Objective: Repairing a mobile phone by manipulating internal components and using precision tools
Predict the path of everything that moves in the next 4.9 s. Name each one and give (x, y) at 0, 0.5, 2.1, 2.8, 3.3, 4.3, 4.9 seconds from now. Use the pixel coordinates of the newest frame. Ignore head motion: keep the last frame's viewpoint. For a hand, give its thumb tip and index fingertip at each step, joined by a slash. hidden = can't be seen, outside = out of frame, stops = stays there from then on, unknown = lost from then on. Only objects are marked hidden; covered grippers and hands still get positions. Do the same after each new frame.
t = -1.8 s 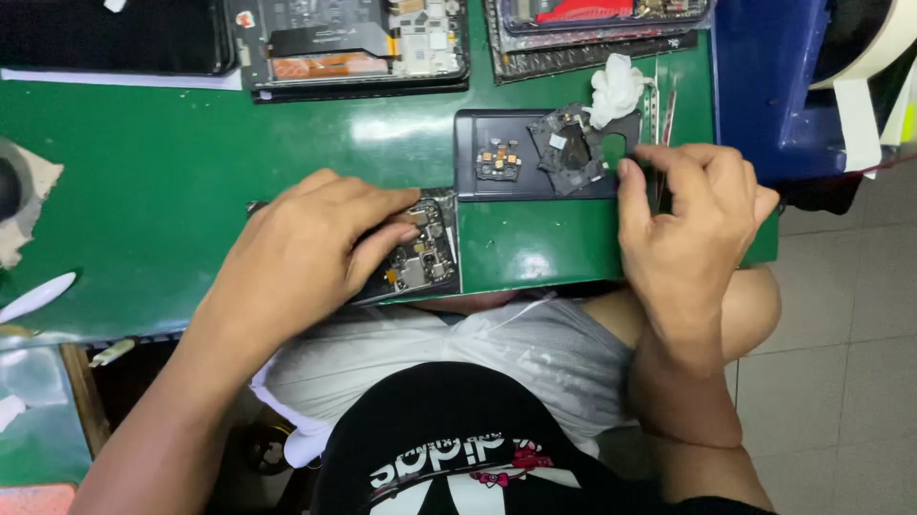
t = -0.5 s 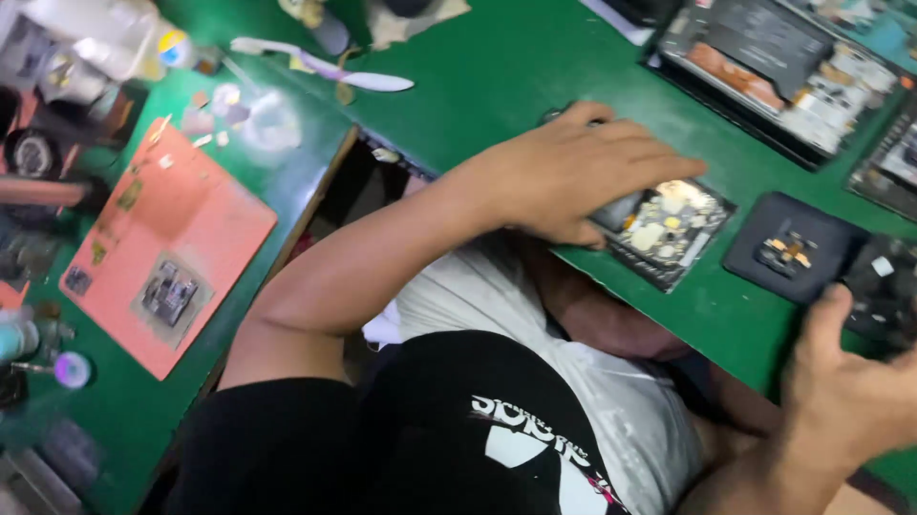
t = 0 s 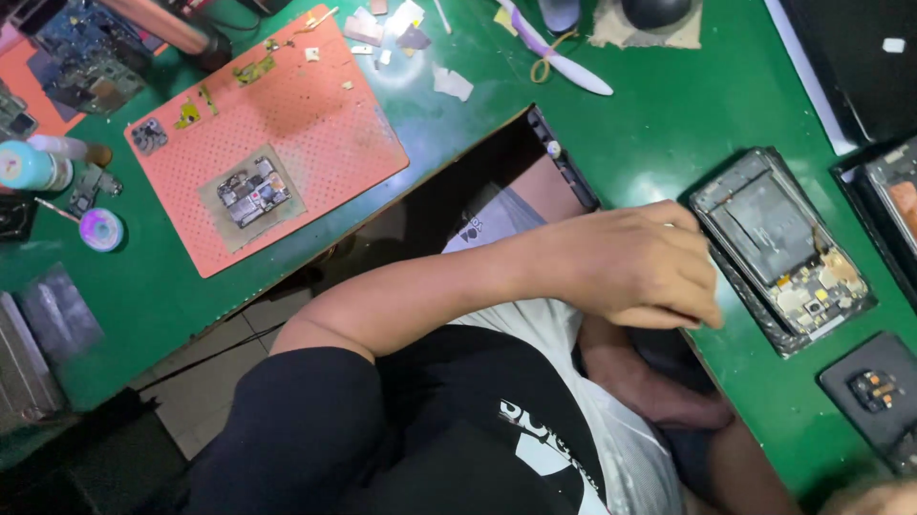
left hand: (700, 328)/(713, 328) (514, 161)/(518, 160) (506, 160)/(506, 162) (488, 128)/(524, 117) (513, 181)/(539, 161) (518, 150)/(546, 152) (582, 154)/(585, 147)

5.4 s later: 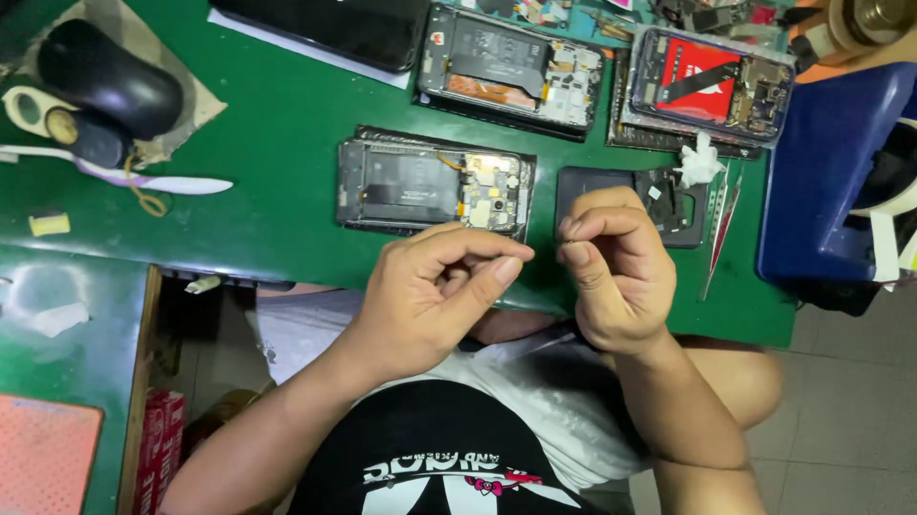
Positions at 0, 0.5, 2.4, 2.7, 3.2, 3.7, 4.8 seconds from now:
precision screwdriver with red cap: hidden hidden (770, 112) (715, 156) (682, 158) (674, 162) (611, 192)
left hand: (512, 267)/(527, 259) (584, 227)/(590, 221) (581, 92)/(574, 101) (586, 112)/(582, 122) (582, 105)/(579, 113) (583, 104)/(577, 116) (484, 152)/(504, 132)
right hand: (577, 241)/(574, 238) (606, 229)/(609, 220) (883, 124)/(853, 128) (745, 167)/(746, 162) (715, 181)/(710, 175) (705, 177)/(706, 177) (622, 202)/(626, 173)

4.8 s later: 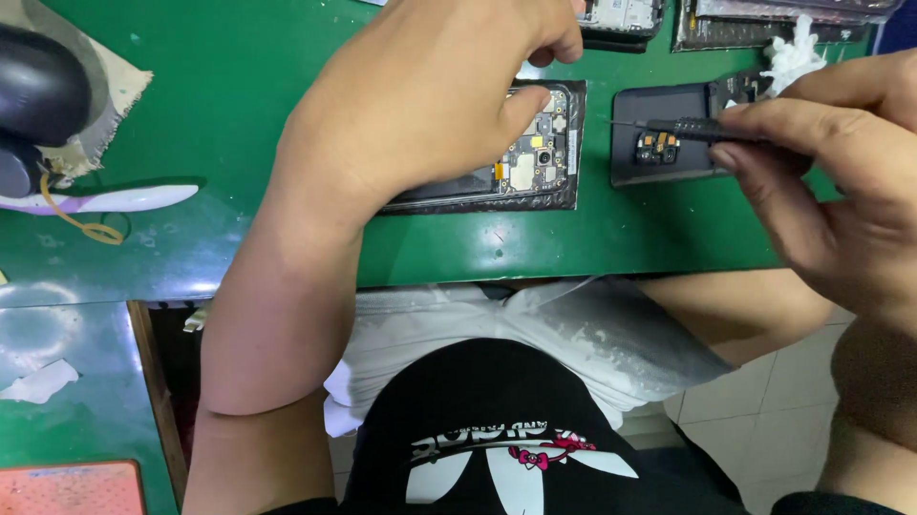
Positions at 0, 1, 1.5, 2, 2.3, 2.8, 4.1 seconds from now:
opened smartphone with black battery and yellow flex cable: (480, 164) (459, 162) (396, 154) (379, 184) (362, 202) (282, 241) (475, 153)
precision screwdriver with red cap: (709, 130) (762, 180) (766, 178) (760, 182) (754, 178) (517, 157) (803, 223)
bubble wrap pouch: (570, 150) (570, 150) (570, 150) (570, 150) (570, 150) (451, 153) (576, 105)
left hand: (525, 93)/(552, 59) (516, 224)/(551, 104) (479, 131)/(515, 139) (460, 270)/(487, 133) (405, 289)/(395, 170) (307, 344)/(241, 289) (726, 177)/(712, 171)
right hand: (726, 143)/(735, 101) (776, 192)/(788, 172) (776, 189)/(790, 169) (773, 192)/(780, 169) (750, 212)/(791, 184) (521, 142)/(482, 140) (739, 171)/(753, 147)

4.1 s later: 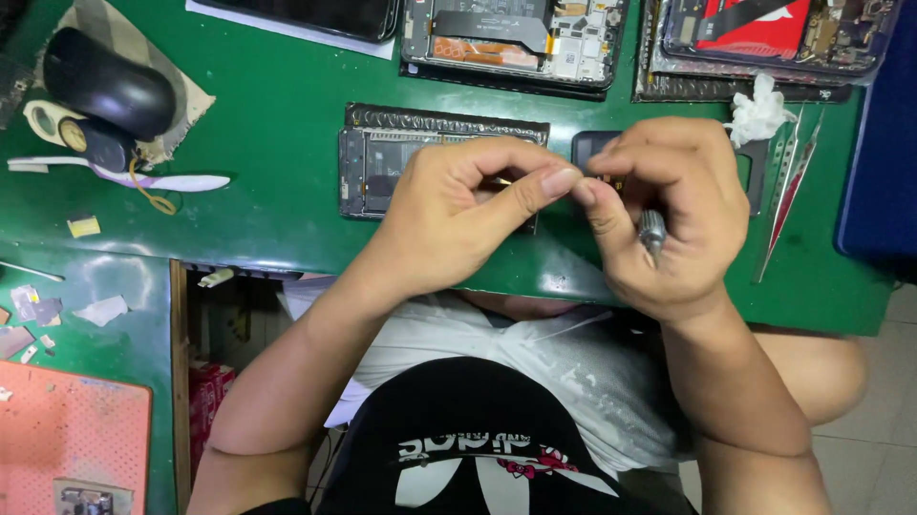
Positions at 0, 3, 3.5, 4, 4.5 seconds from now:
precision screwdriver with red cap: (652, 232) hidden hidden hidden (520, 175)
left hand: (566, 181)/(574, 181) (471, 201)/(518, 173) (470, 198)/(514, 173) (465, 199)/(512, 172) (462, 199)/(487, 150)
right hand: (590, 180)/(610, 162) (539, 167)/(563, 191) (523, 174)/(551, 195) (516, 165)/(546, 196) (564, 158)/(563, 165)

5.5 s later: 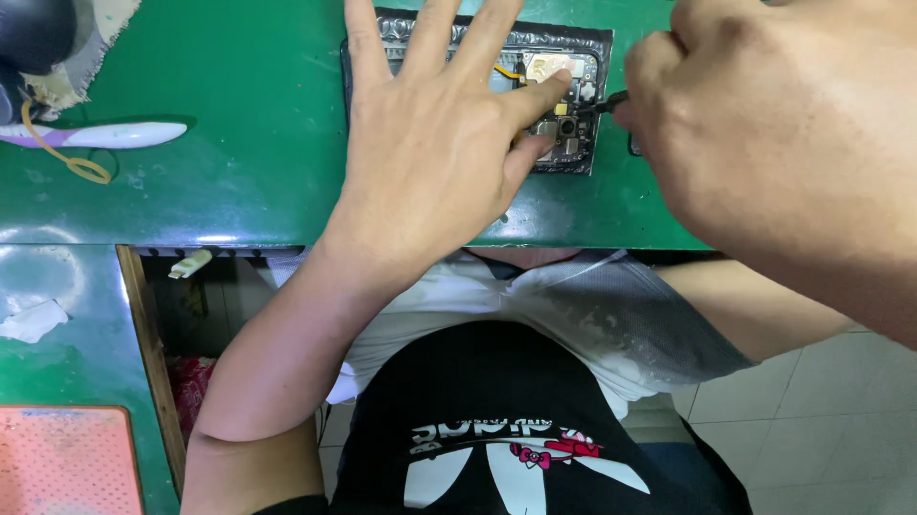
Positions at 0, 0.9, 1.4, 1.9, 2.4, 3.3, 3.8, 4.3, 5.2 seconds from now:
precision screwdriver with red cap: (613, 103) (612, 104) (630, 93) (739, 188) (745, 187) (712, 194) (702, 186) (710, 185) (916, 149)
left hand: (547, 143)/(568, 71) (549, 143)/(574, 70) (552, 143)/(572, 78) (552, 137)/(569, 80) (558, 137)/(571, 81) (559, 125)/(587, 43) (561, 133)/(579, 58) (519, 172)/(507, 7) (515, 161)/(522, 8)
right hand: (618, 98)/(709, 115) (730, 97)/(729, 129) (713, 70)/(751, 119) (743, 204)/(757, 182) (755, 200)/(769, 179) (713, 196)/(719, 181) (710, 192)/(716, 177) (717, 193)/(726, 178) outside

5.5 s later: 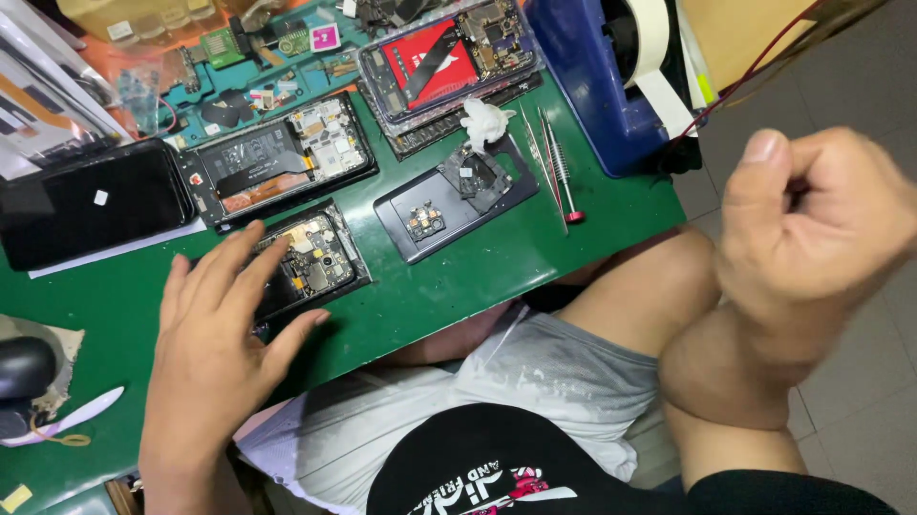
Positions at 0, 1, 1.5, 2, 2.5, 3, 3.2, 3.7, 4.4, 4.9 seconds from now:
blue tape dispenser with white tape: (623, 74) (646, 68) (648, 33) (634, 44) (634, 24) stops
red power lead with connector: (759, 57) (759, 57) (759, 57) (747, 74) (748, 70) (721, 83) (720, 86) (740, 83) (770, 73) (741, 85)
left hand: (322, 319)/(286, 244) (644, 59)/(696, 40) (697, 148)/(673, 108) (646, 152)/(628, 132) (647, 172)/(682, 108) (651, 159)/(664, 117) (652, 158)/(659, 120) (647, 149)/(669, 116) (674, 178)/(733, 89) (696, 140)/(721, 94)
right hand: (757, 133)/(757, 201) (729, 126)/(725, 112) (687, 188)/(702, 140) (718, 154)/(733, 153) (706, 153)/(691, 139) (681, 150)/(679, 136) (669, 148)/(674, 139) (700, 153)/(694, 152) (704, 165)/(708, 155) (685, 180)/(665, 161)

